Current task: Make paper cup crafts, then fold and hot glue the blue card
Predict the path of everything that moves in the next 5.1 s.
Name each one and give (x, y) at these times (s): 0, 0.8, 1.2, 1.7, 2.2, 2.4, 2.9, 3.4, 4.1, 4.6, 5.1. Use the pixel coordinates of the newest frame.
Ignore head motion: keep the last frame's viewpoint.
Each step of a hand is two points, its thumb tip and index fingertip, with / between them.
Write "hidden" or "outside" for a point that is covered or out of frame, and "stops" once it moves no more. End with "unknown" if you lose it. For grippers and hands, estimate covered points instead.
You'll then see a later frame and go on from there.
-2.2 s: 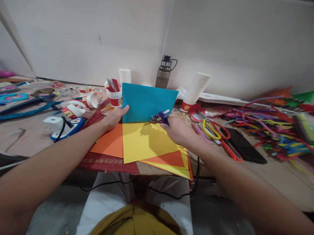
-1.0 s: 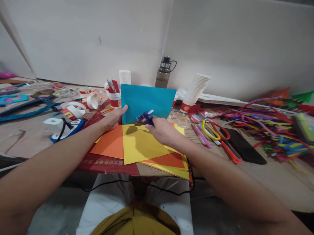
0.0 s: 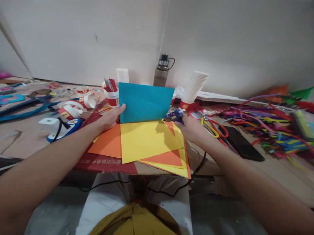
blue card sheet: (145, 103) (145, 103) (145, 103) (144, 102) (145, 103) (147, 104) (148, 124) (147, 133) (143, 136) stops
dark blue hot glue gun: (174, 116) (172, 115) (163, 118) (133, 118) (154, 122) (185, 121) (184, 115) (178, 117) stops
left hand: (127, 104)/(132, 105) (127, 104)/(132, 105) (127, 104)/(132, 105) (125, 103)/(131, 108) (126, 104)/(132, 105) (127, 106)/(133, 108) (130, 112)/(133, 123) (142, 135)/(145, 119) (139, 134)/(138, 118) (141, 138)/(143, 121) (141, 138)/(137, 120)
right hand: (175, 122)/(178, 122) (174, 120)/(176, 119) (164, 123)/(166, 124) (134, 123)/(137, 122) (156, 128)/(158, 129) (182, 127)/(182, 133) (185, 118)/(183, 112) (166, 118)/(165, 108) (149, 134)/(155, 121) (140, 141)/(140, 125) (148, 134)/(155, 121)

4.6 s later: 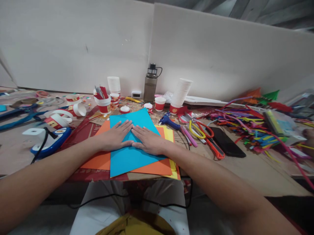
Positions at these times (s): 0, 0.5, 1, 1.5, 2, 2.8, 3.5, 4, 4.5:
blue card sheet: (135, 140) (135, 140) (135, 140) (135, 140) (135, 140) (135, 140) (134, 135) (133, 129) (133, 131)
left hand: (133, 143)/(134, 126) (133, 143)/(129, 126) (134, 143)/(132, 126) (136, 151)/(137, 132) (136, 140)/(132, 125) (131, 136)/(132, 125) (132, 133)/(135, 129) (123, 129)/(127, 135) (122, 149)/(124, 144)
right hand: (131, 146)/(132, 130) (140, 139)/(146, 126) (133, 144)/(132, 131) (138, 139)/(141, 128) (136, 141)/(137, 129) (140, 138)/(139, 129) (138, 163)/(132, 154) (142, 137)/(142, 136) (140, 139)/(143, 143)

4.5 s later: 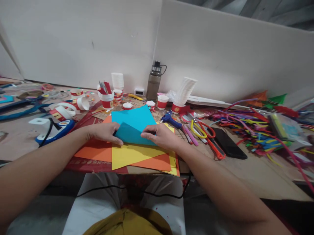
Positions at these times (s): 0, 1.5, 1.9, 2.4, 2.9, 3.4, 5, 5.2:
blue card sheet: (134, 126) (140, 117) (138, 113) (139, 114) (139, 118) (140, 121) (137, 131) (137, 131)
dark blue hot glue gun: (170, 119) (191, 94) (158, 114) (150, 129) (181, 105) (166, 121) (175, 126) (175, 126)
left hand: (123, 144)/(125, 139) (127, 121)/(128, 123) (127, 115)/(128, 117) (127, 116)/(128, 117) unknown
right hand: (142, 134)/(144, 139) (185, 102)/(183, 99) (159, 123)/(157, 118) (153, 135)/(148, 128) (178, 113)/(178, 109) (174, 123)/(167, 115) (183, 107)/(184, 106) (180, 107)/(186, 103)

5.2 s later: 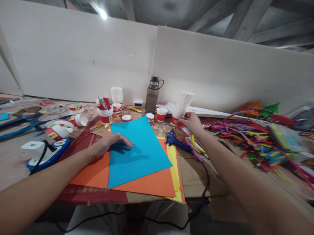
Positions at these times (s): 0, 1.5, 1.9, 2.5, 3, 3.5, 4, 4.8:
blue card sheet: (136, 151) (136, 151) (136, 151) (136, 151) (136, 151) (133, 148) (134, 134) (138, 142)
left hand: (120, 133)/(130, 146) (127, 139)/(132, 150) (127, 140)/(132, 150) (128, 147)/(132, 151) (126, 157)/(132, 154) (126, 154)/(131, 152) (124, 147)/(122, 141) (121, 152)/(125, 148)

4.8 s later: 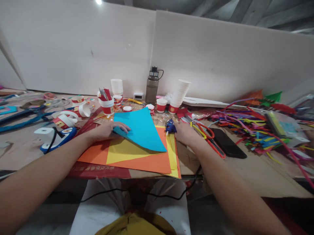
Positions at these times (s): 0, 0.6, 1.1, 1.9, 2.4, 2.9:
blue card sheet: (139, 129) (133, 110) (137, 113) (135, 112) stops
dark blue hot glue gun: (171, 127) (189, 104) (155, 123) (137, 125) (157, 121) (151, 122)
left hand: (124, 138)/(127, 134) (123, 118)/(121, 118) (125, 119)/(124, 117) (124, 117)/(122, 121) (124, 117)/(123, 118) (121, 114)/(122, 118)
right hand: (176, 132)/(174, 125) (184, 110)/(183, 110) (155, 130)/(154, 127) (137, 131)/(140, 127) (157, 126)/(161, 124) (152, 127)/(155, 125)

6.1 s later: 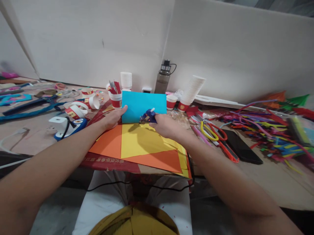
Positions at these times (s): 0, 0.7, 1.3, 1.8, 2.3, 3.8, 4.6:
blue card sheet: hidden (142, 107) (142, 107) (142, 107) (142, 108) hidden (147, 133)
dark blue hot glue gun: (149, 117) (131, 116) (133, 117) (132, 118) (150, 117) (186, 115) (177, 115)
right hand: (150, 123)/(153, 123) (133, 123)/(136, 120) (134, 124)/(136, 120) (134, 124)/(136, 121) (151, 124)/(155, 123) (185, 118)/(187, 116) (160, 125)/(159, 114)

